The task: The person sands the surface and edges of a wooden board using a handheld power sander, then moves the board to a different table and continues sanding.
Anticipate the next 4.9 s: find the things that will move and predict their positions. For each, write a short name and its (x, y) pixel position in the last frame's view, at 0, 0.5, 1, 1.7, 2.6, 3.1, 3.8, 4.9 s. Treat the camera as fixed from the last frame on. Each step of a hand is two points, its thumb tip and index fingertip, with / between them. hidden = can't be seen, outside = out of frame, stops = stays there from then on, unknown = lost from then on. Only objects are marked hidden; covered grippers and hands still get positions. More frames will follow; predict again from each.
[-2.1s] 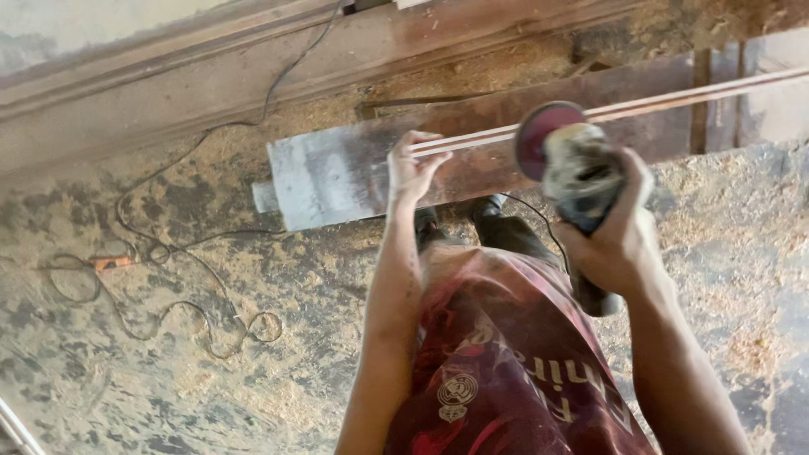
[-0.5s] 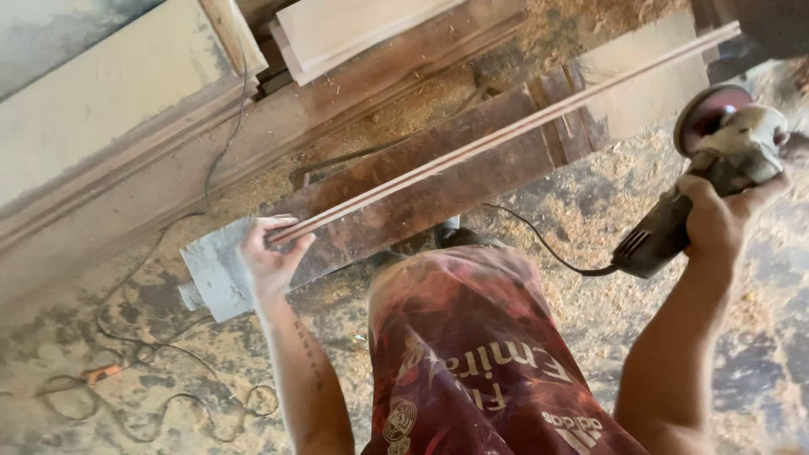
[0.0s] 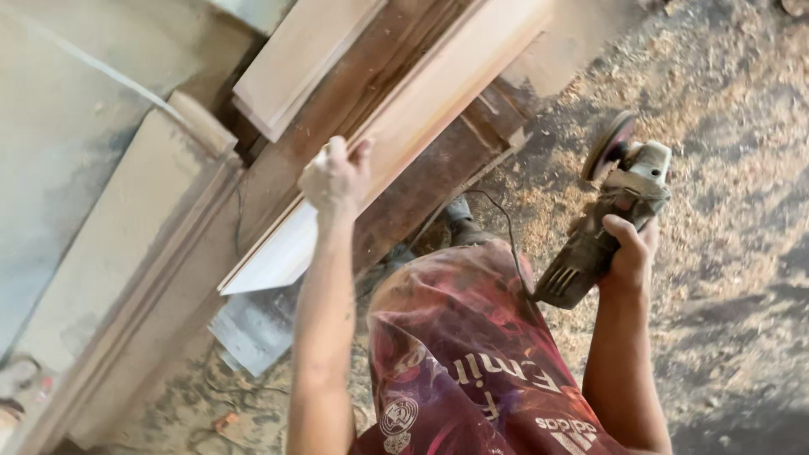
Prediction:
handheld power sander with red disc: (619, 206) (636, 228) (577, 212) (601, 185) (497, 139) (303, 207) (312, 228) (372, 139)
long pale wooden board: (404, 130) (395, 173) (377, 176) (373, 173) (369, 164) (332, 190) stops
left hand: (370, 138)/(345, 157) (351, 174)/(334, 189) (382, 217)/(332, 157) (390, 228)/(382, 182) (277, 268)/(255, 295) (337, 270)/(309, 254) (364, 263)/(337, 245) (409, 204)/(383, 173)
right hand: (611, 219)/(622, 183) (657, 240)/(631, 204) (640, 222)/(567, 194) (669, 189)/(584, 171) (555, 112)/(483, 133) (305, 216)/(309, 208) (295, 246)/(303, 228) (365, 146)/(373, 144)

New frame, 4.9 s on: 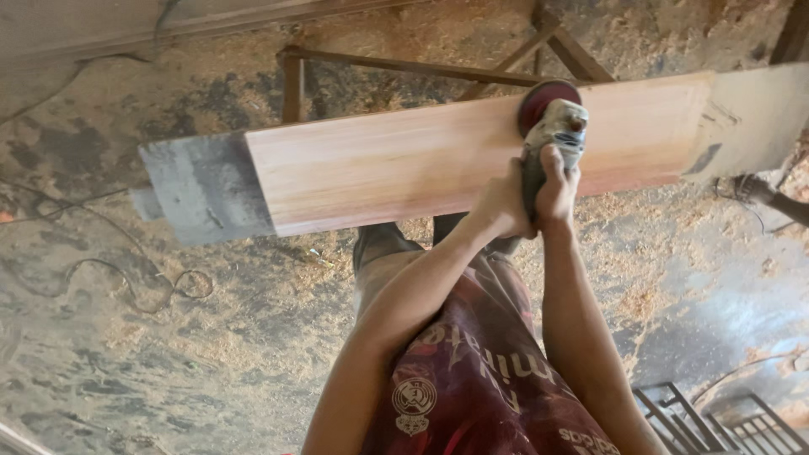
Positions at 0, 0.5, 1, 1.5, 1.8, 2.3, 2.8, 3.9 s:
handheld power sander with red disc: (554, 143) (440, 140) (308, 131) (345, 144) (413, 146) (535, 141) (536, 143) (344, 169)
left hand: (530, 233)/(515, 169) (451, 233)/(413, 162) (350, 213)/(312, 157) (391, 221)/(346, 167) (446, 229)/(411, 173) (543, 234)/(508, 167) (526, 235)/(505, 167) (391, 251)/(348, 190)
right hand: (551, 150)/(543, 143) (431, 151)/(431, 141) (291, 143)/(306, 124) (327, 156)/(337, 141) (400, 155)/(404, 141) (529, 148)/(526, 138) (533, 148)/(526, 142) (322, 192)/(332, 165)

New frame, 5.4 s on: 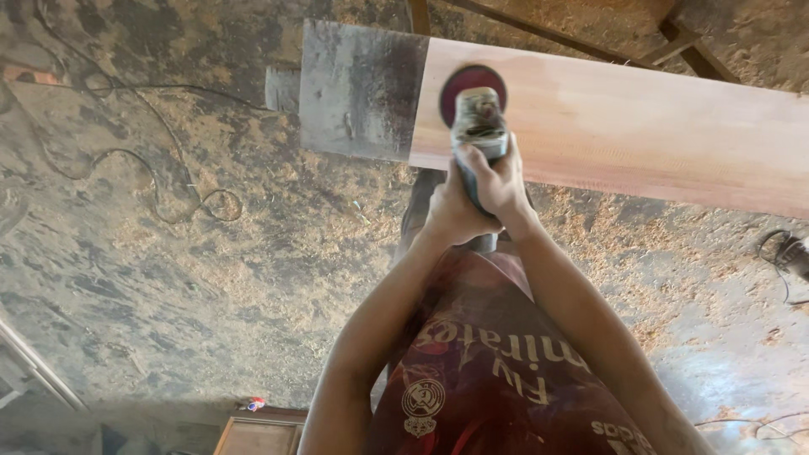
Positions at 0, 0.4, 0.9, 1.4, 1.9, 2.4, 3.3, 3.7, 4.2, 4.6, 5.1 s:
handheld power sander with red disc: (479, 135) (474, 148) (601, 151) (466, 156) (585, 176) (629, 184) (478, 170) (580, 179) (610, 179) (478, 158) (459, 165)
left hand: (502, 221)/(464, 156) (511, 229)/(472, 167) (570, 244)/(557, 176) (512, 231)/(474, 173) (592, 260)/(561, 192) (610, 265)/(589, 196) (515, 246)/(479, 180) (581, 263)/(551, 196) (572, 258)/(566, 182) (485, 241)/(463, 177) (488, 245)/(452, 177)
right hand: (466, 149)/(480, 128) (461, 165)/(469, 144) (592, 163)/(589, 151) (457, 175)/(479, 155) (577, 189)/(586, 170) (622, 196)/(622, 179) (471, 183)/(491, 158) (573, 190)/(576, 170) (604, 186)/(604, 173) (464, 174)/(476, 152) (447, 184)/(468, 159)

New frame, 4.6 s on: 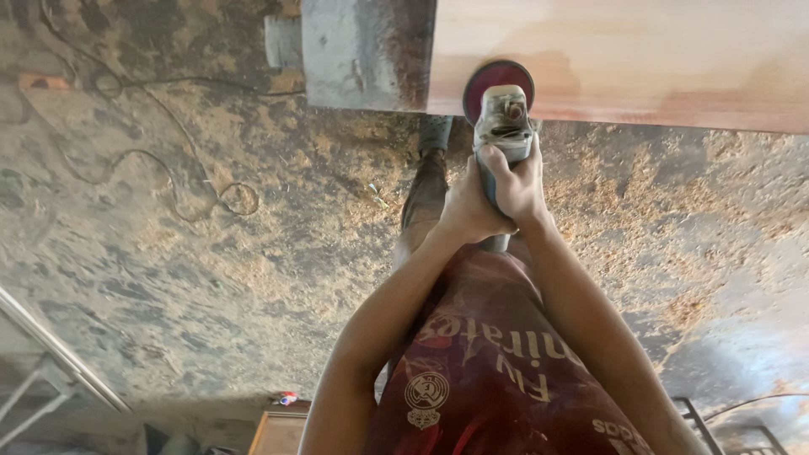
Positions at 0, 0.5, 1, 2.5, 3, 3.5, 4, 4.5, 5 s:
handheld power sander with red disc: (503, 133) (481, 143) (553, 139) (547, 170) (651, 168) (614, 155) (526, 142) (686, 161) (746, 168)
left hand: (515, 224)/(487, 156) (518, 229)/(474, 157) (542, 235)/(525, 167) (563, 252)/(540, 186) (639, 255)/(620, 175) (603, 239)/(583, 164) (560, 229)/(536, 166) (678, 248)/(662, 176) (694, 247)/(688, 172)
right hand: (487, 152)/(501, 126) (469, 164)/(492, 135) (536, 159)/(536, 143) (534, 193)/(550, 171) (642, 188)/(654, 166) (601, 175)/(614, 160) (526, 164)/(541, 144) (673, 177)/(686, 162) (739, 176)/(739, 160)

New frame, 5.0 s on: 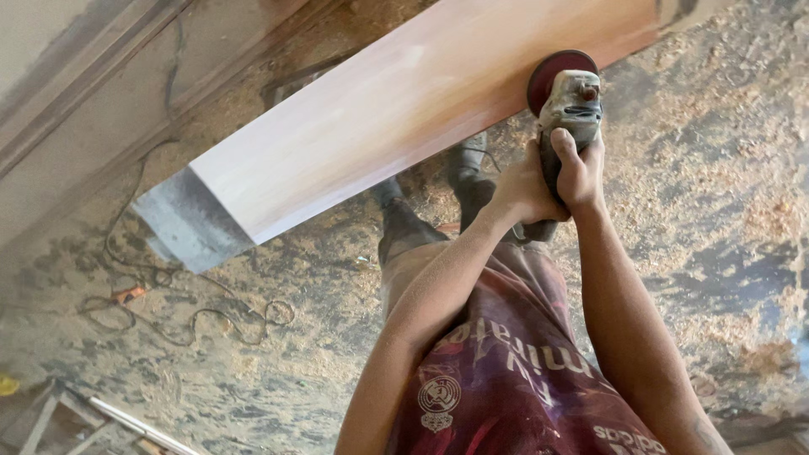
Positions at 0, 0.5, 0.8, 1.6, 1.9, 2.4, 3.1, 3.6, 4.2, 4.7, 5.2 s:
handheld power sander with red disc: (569, 120) (389, 177) (329, 205) (518, 135) (579, 120) (420, 138) (458, 140) (561, 112) (514, 100) (407, 127) (537, 106)
left hand: (567, 214)/(533, 143) (431, 254)/(388, 195) (395, 259)/(354, 218) (558, 217)/(511, 157) (592, 210)/(555, 148) (466, 214)/(426, 157) (510, 211)/(470, 157) (602, 195)/(558, 131) (539, 195)/(508, 130) (480, 183)/(426, 139) (590, 182)/(541, 117)
right hand: (556, 135)/(559, 116) (381, 204)/(397, 174) (330, 228)/(350, 196) (509, 157)/(528, 133) (570, 135)/(579, 116) (413, 165)/(433, 138) (449, 167)/(475, 132) (552, 134)/(573, 107) (503, 121)/(513, 105) (406, 149)/(426, 121) (531, 127)/(552, 102)

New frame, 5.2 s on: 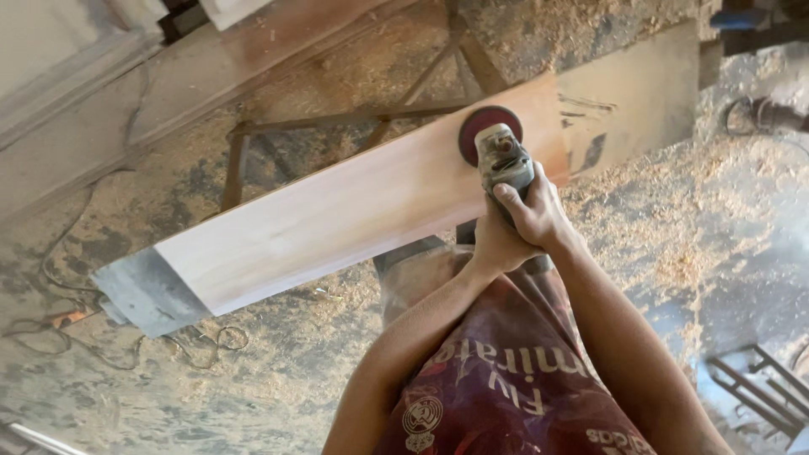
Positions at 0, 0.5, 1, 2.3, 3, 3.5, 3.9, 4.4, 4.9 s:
handheld power sander with red disc: (504, 166) (567, 134) (427, 160) (495, 137) (594, 121) (496, 166) (585, 145) (618, 147) (405, 194)
left hand: (556, 238)/(509, 175) (580, 224)/(544, 165) (501, 217)/(464, 178) (541, 198)/(512, 160) (602, 210)/(565, 151) (557, 221)/(526, 179) (614, 220)/(583, 166) (608, 235)/(579, 166) (465, 246)/(428, 210)
right hand: (500, 187)/(518, 159) (562, 155)/(565, 138) (429, 187)/(451, 155) (495, 164)/(504, 141) (591, 135)/(590, 123) (495, 192)/(508, 152) (584, 165)/(596, 143) (618, 163)/(614, 148) (406, 223)/(424, 197)

